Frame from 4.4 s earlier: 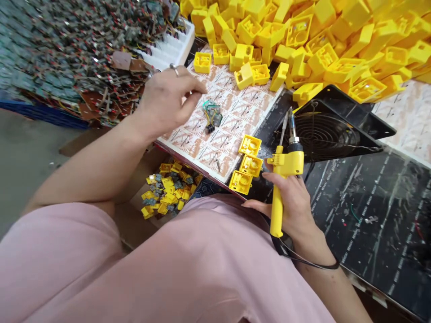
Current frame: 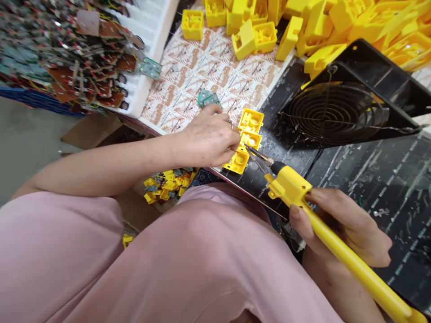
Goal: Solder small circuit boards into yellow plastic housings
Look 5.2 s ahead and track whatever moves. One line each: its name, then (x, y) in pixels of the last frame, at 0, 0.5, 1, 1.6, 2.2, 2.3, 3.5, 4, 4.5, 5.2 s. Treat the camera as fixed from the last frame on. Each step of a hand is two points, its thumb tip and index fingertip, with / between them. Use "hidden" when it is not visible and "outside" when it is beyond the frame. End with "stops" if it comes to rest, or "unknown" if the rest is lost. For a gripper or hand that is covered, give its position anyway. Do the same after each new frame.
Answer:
yellow soldering gun: (308, 208) hidden hidden (305, 173) (281, 146) (270, 141) (306, 186) (359, 211) (322, 205) (297, 199)
small green circuit board with wires: (208, 100) (211, 104) (226, 110) (224, 115) hidden hidden (222, 107) stops
left hand: (233, 145)/(226, 147) (197, 108)/(201, 101) (214, 96)/(220, 97) (222, 97)/(223, 102) (215, 111)/(216, 117) (214, 140)/(210, 145) (229, 140)/(237, 141) (232, 143)/(232, 144) (230, 146)/(229, 146) (237, 136)/(234, 139)

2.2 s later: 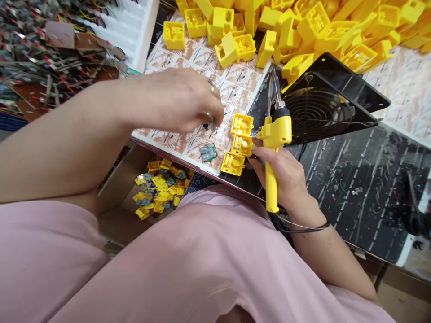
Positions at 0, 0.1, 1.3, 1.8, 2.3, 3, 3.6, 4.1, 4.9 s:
yellow soldering gun: (273, 145) (263, 142) (300, 178) (345, 193) (315, 193) (294, 191) (297, 191) (303, 188) (300, 189)
left hand: (209, 119)/(209, 124) (210, 146)/(207, 151) (224, 144)/(232, 144) (227, 146)/(226, 147) (226, 149)/(224, 150) (231, 139)/(228, 143) (231, 140)/(229, 146) (231, 137)/(227, 142) (227, 146)/(224, 148)
right hand: (252, 159)/(250, 152) (247, 158)/(243, 151) (269, 185)/(274, 183) (363, 214)/(350, 166) (294, 186)/(320, 168) (275, 188)/(288, 188) (281, 189)/(293, 192) (281, 185)/(305, 168) (278, 191)/(294, 190)

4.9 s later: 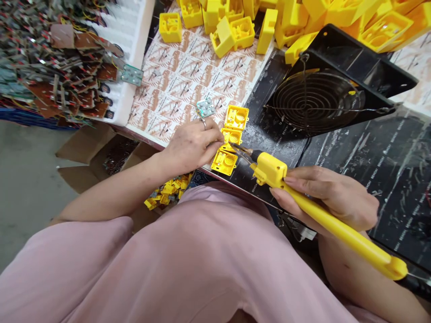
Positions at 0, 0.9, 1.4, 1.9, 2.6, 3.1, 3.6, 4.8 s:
yellow soldering gun: (291, 188) (281, 186) (314, 184) (272, 150) (251, 111) (334, 178) (341, 175) (278, 166)
yellow plastic housing: (236, 118) (236, 118) (236, 118) (236, 118) (233, 126) (237, 127) stops
left hand: (220, 140)/(219, 142) (221, 138)/(217, 143) (221, 138)/(216, 143) (206, 119)/(210, 121) (205, 116)/(211, 117) (210, 118)/(211, 120) (220, 120)/(222, 125) (227, 117)/(226, 123)
right hand: (268, 189)/(283, 189) (266, 188)/(273, 196) (287, 185)/(298, 160) (255, 162)/(245, 148) (235, 130)/(229, 121) (313, 183)/(371, 141) (346, 165)/(358, 143) (256, 160)/(269, 166)

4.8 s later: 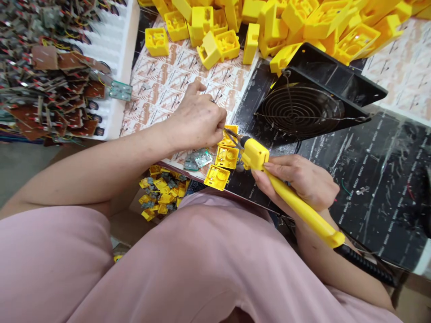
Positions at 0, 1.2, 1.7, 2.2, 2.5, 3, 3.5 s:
yellow soldering gun: (271, 176) (270, 149) (242, 130) (331, 200) (308, 202) (285, 199) (290, 203)
yellow plastic housing: (230, 135) (225, 135) (228, 145) (233, 146) (233, 146) (236, 147) (237, 148)
left hand: (219, 127)/(218, 132) (213, 131)/(217, 136) (218, 131)/(217, 142) (223, 137)/(223, 145) (223, 137)/(223, 143) (223, 137)/(220, 143) (226, 136)/(223, 147)
right hand: (250, 171)/(263, 176) (243, 164)/(241, 150) (234, 141)/(225, 133) (308, 215)/(330, 162) (287, 194)/(321, 178) (271, 198)/(278, 199) (272, 199)/(282, 203)

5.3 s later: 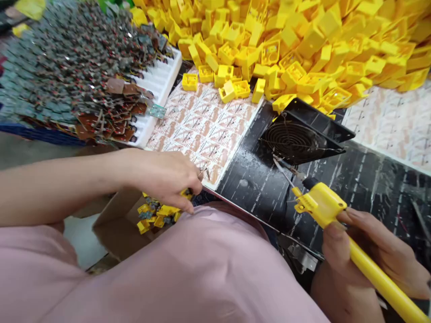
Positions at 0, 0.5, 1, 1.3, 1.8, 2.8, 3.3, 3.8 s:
yellow soldering gun: (335, 224) (307, 201) (284, 182) (272, 173) (257, 156) (250, 147) (261, 152) (270, 162)
yellow plastic housing: hidden hidden (237, 163) (232, 166) (232, 166) (227, 170) (228, 180) (228, 180)
yellow plastic housing: (241, 89) (243, 89) (252, 154) (252, 154) (245, 157) (240, 160) (234, 162) (234, 162)
yellow plastic housing: (227, 92) (224, 121) (221, 150) (221, 147) (216, 144) (205, 147) (238, 144) (238, 144)
yellow plastic housing: hidden hidden (223, 112) (223, 112) (223, 112) (223, 112) (220, 107) (239, 113)
yellow plastic housing: hidden hidden hidden (207, 124) (193, 120) stops
yellow plastic housing: hidden (207, 74) (203, 92) stops
left hand: (200, 197)/(198, 189) (246, 95)/(238, 83) (229, 157)/(232, 144) (218, 123)/(217, 117) (216, 145)/(225, 137) (206, 154)/(214, 138) (232, 127)/(238, 123) (244, 106)/(250, 111)

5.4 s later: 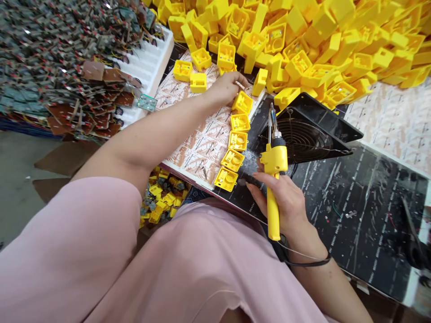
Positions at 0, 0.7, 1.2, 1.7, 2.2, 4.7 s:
yellow soldering gun: (273, 171) (258, 173) (270, 176) (270, 177) (269, 177) (281, 239)
yellow plastic housing: (198, 83) (226, 70) (227, 89) stops
bunch of brown and green wired circuit boards: (94, 71) (94, 71) (94, 71) (104, 38) outside (197, 110)
left hand: (232, 90)/(247, 87) (225, 87)/(232, 67) (218, 81)/(223, 49) (140, 88)/(147, 87) outside/(139, 16) (213, 176)/(212, 176)
right hand: (249, 184)/(252, 178) (229, 198)/(240, 180) (241, 186)/(248, 179) (247, 185)/(249, 179) (247, 184)/(247, 180) (263, 232)/(272, 225)

